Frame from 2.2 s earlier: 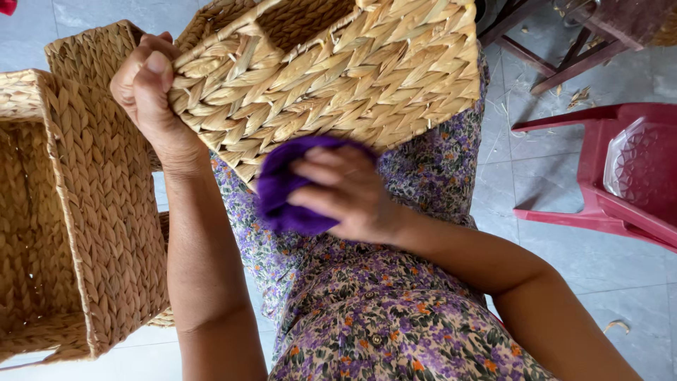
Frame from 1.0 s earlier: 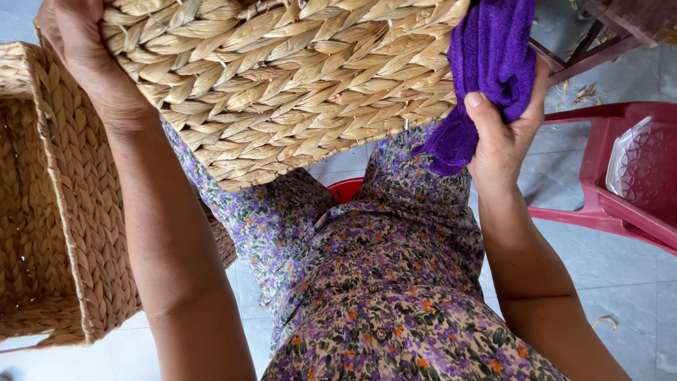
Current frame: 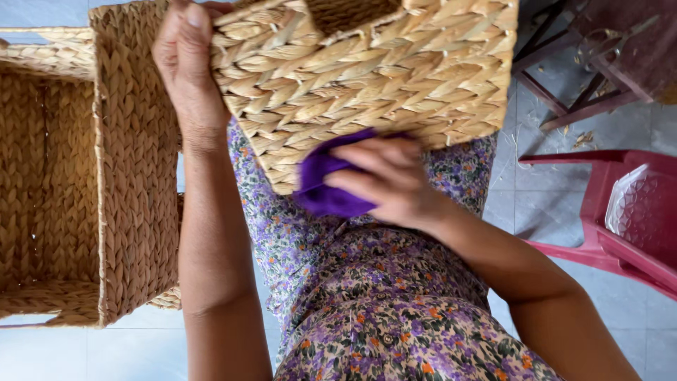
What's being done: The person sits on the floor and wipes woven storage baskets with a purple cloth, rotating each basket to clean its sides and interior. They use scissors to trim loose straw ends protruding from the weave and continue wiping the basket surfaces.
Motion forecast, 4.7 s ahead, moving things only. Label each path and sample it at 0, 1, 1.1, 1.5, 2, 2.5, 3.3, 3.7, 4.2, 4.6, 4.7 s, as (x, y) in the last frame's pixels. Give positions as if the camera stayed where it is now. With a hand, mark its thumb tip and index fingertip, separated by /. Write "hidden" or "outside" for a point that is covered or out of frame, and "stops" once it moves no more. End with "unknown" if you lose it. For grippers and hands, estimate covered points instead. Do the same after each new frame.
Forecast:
rectangular woven basket with handle cutouts: (362, 79) (361, 81) (360, 83) (374, 67) (366, 85) (373, 74) (384, 63) (376, 68) (381, 71) (375, 77) (375, 74)
purple cloth: (341, 175) (433, 89) (490, 61) (254, 138) (534, 64) (244, 139) (306, 115) (349, 125) (326, 138) (339, 152) (400, 126)
left hand: (192, 16)/(225, 29) (206, 23)/(241, 31) (210, 17)/(245, 28) (206, 18)/(234, 43) (211, 23)/(233, 50) (200, 19)/(228, 42) outside/(263, 16) outside/(269, 6) outside/(274, 6) (286, 5)/(273, 11) (290, 1)/outside
right hand: (333, 194)/(334, 178) (425, 78)/(440, 56) (478, 60)/(508, 31) (258, 172)/(248, 145) (527, 61)/(577, 13) (259, 177)/(238, 153) (297, 140)/(296, 116) (343, 144)/(350, 125) (329, 159)/(320, 148) (350, 170)/(337, 158) (412, 136)/(398, 123)

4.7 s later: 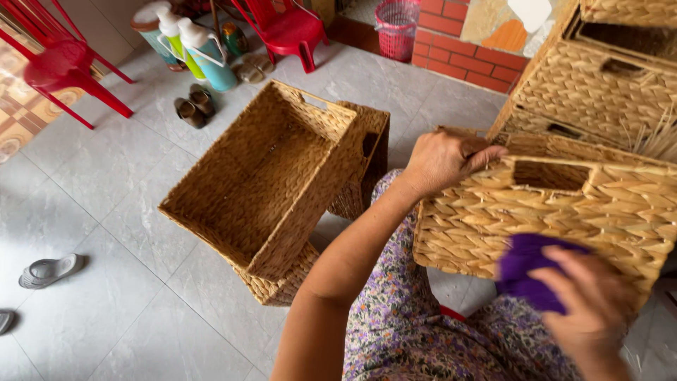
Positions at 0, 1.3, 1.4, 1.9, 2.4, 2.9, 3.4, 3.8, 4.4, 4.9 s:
purple cloth: (537, 271) (545, 236) (483, 230) (639, 241) (426, 228) (641, 256) (430, 254) (636, 287) (431, 251) (588, 252)
left hand: (502, 154)/(486, 148) (496, 154)/(467, 162) (496, 153)/(459, 162) (505, 155)/(474, 162) (496, 157)/(484, 153) (516, 160)/(496, 159) (506, 156)/(490, 153) (516, 155)/(501, 153) (496, 155)/(483, 152) (501, 159)/(473, 164)
right hand: (544, 286)/(539, 267) (507, 247)/(538, 237) (458, 250)/(476, 234) (635, 240)/(659, 231) (417, 247)/(412, 229) (623, 268)/(638, 254) (438, 278)/(420, 261) (617, 300)/(628, 289) (440, 276)/(420, 259) (543, 258)/(575, 250)

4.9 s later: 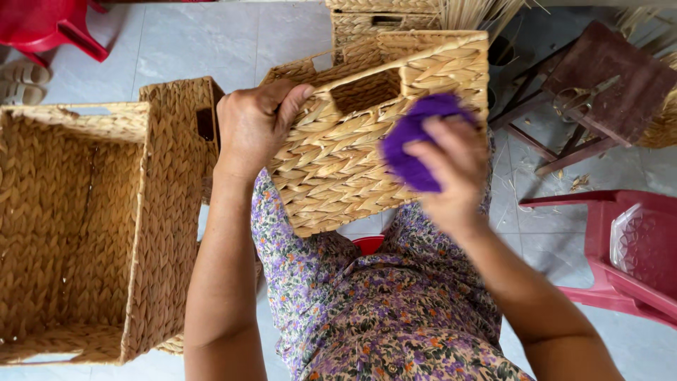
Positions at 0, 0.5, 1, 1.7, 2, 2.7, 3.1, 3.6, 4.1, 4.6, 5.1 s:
rectangular woven basket with handle cutouts: (376, 132) (371, 134) (357, 136) (391, 153) (398, 133) (383, 133) (376, 133) stops
purple cloth: (423, 140) (373, 159) (488, 151) (572, 141) (576, 168) (284, 145) (407, 117) (343, 111) (454, 108) (301, 168) (435, 158)
left hand: (309, 86)/(290, 103) (297, 94)/(279, 111) (487, 66)/(448, 66) (247, 52)/(256, 96) (232, 46)/(245, 85) (246, 99)/(253, 94) (250, 102)/(256, 96) (240, 99)/(253, 95) (243, 99)/(254, 94) (238, 98)/(252, 97) (241, 102)/(253, 102)
right hand: (396, 163)/(412, 145) (347, 185)/(360, 166) (480, 164)/(504, 132) (576, 138)/(576, 119) (586, 164)/(574, 139) (285, 185)/(267, 145) (409, 142)/(406, 121) (327, 139)/(327, 115) (442, 120)/(447, 103) (289, 201)/(279, 178) (426, 180)/(430, 161)

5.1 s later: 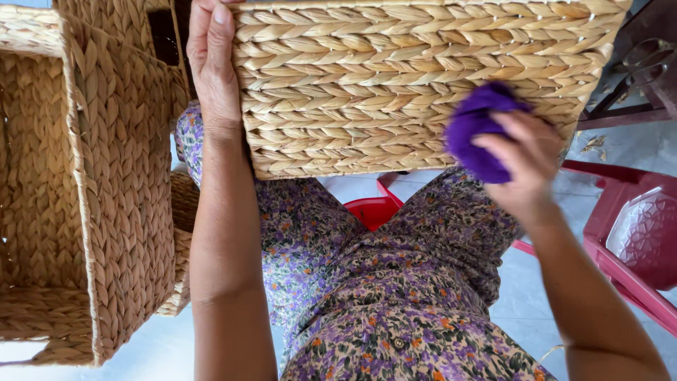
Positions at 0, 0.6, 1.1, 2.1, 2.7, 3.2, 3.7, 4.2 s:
purple cloth: (487, 132) (289, 142) (550, 104) (590, 67) (257, 56) (556, 73) (276, 117) (540, 107)
left hand: (220, 14)/(240, 13) (211, 9)/(233, 11) (218, 14)/(237, 4) (216, 5)/outside (209, 12)/outside (220, 5)/(253, 2) (208, 6)/outside (230, 12)/outside
right hand: (464, 156)/(480, 137) (296, 184)/(267, 157) (518, 121)/(539, 103) (569, 81)/(594, 46) (247, 111)/(219, 65) (533, 94)/(550, 69) (280, 156)/(248, 130) (506, 126)/(521, 112)

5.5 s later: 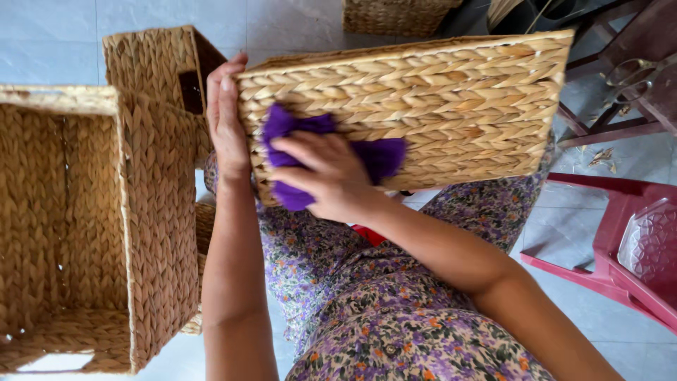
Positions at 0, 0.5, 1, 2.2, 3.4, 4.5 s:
rectangular woven basket with handle cutouts: (402, 114) (400, 111) (405, 105) (403, 106) (398, 112) (457, 97)
purple cloth: (315, 157) (520, 87) (279, 97) (293, 162) (422, 151) (592, 150)
left hand: (225, 82)/(241, 68) (230, 68)/(251, 59) (222, 65)/(244, 52) (218, 64)/(245, 56) (224, 52)/(239, 54) (563, 11)/(527, 16)
right hand: (302, 195)/(278, 175) (502, 99)/(521, 71) (262, 143)/(248, 112) (309, 203)/(266, 182) (397, 191)/(399, 171) (602, 155)/(610, 127)

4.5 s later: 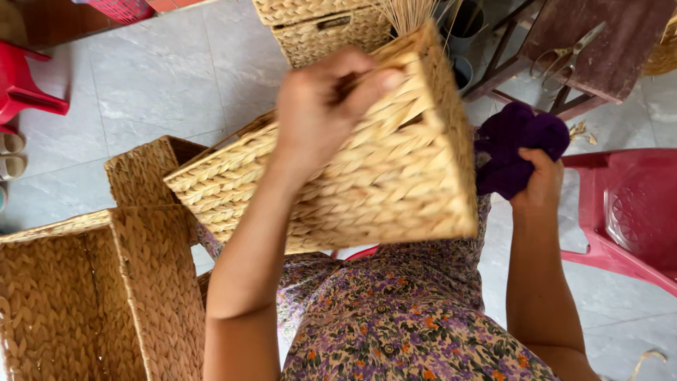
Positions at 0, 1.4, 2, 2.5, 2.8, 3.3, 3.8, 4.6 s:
rectangular woven basket with handle cutouts: (344, 159) (343, 215) (341, 201) (342, 215) (346, 207) (347, 210) (350, 198) (343, 203)
purple cloth: (516, 148) (410, 179) (267, 304) (456, 186) (327, 266) (437, 200) (307, 263) (413, 192)
left hand: (389, 85)/(375, 88) (196, 213)/(219, 231) (184, 209)/(208, 225) (194, 208)/(219, 225) (184, 213)/(212, 228) (193, 208)/(228, 213) (185, 206)/(221, 209) (185, 206)/(221, 209)
right hand: (524, 151)/(526, 125) (389, 214)/(377, 204) (288, 337)/(255, 343) (433, 205)/(436, 191) (319, 328)/(293, 318) (408, 237)/(406, 219) (294, 327)/(267, 312) (359, 243)/(355, 234)

